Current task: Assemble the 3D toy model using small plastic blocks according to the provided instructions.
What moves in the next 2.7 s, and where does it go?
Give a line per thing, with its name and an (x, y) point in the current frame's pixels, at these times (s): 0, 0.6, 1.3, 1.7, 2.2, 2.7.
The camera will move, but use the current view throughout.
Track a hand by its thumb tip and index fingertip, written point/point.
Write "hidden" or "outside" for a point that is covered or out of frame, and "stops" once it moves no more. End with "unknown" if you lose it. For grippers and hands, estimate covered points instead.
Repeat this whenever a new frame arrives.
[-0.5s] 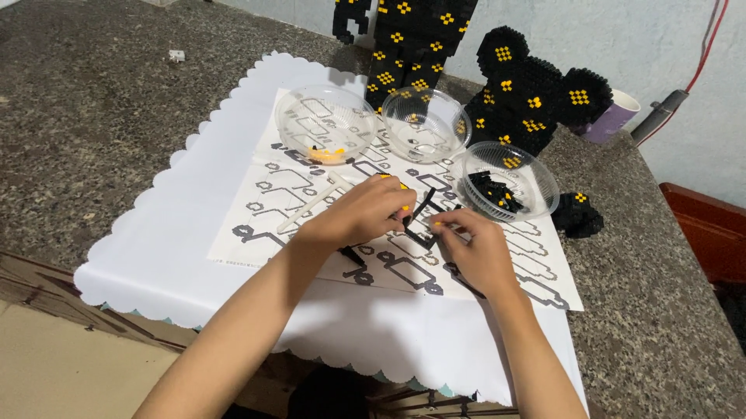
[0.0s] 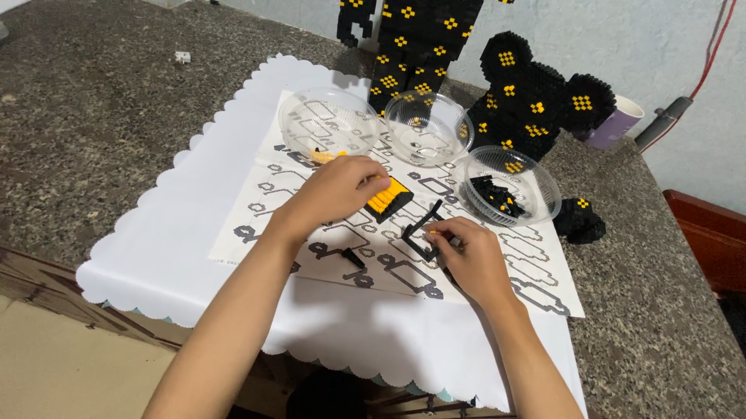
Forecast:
black, yellow and grey block assembly: (388, 198) (388, 198) (410, 185) (431, 195) (434, 192) (429, 187)
left hand: (384, 178)/(386, 182) (357, 196)/(365, 192) (401, 163)/(408, 169) (428, 186)/(430, 167) (428, 188)/(425, 167) (425, 179)/(422, 166)
right hand: (430, 236)/(425, 228) (432, 238)/(424, 229) (430, 240)/(423, 231) (452, 215)/(449, 201) (445, 218)/(437, 210) (436, 224)/(442, 200)

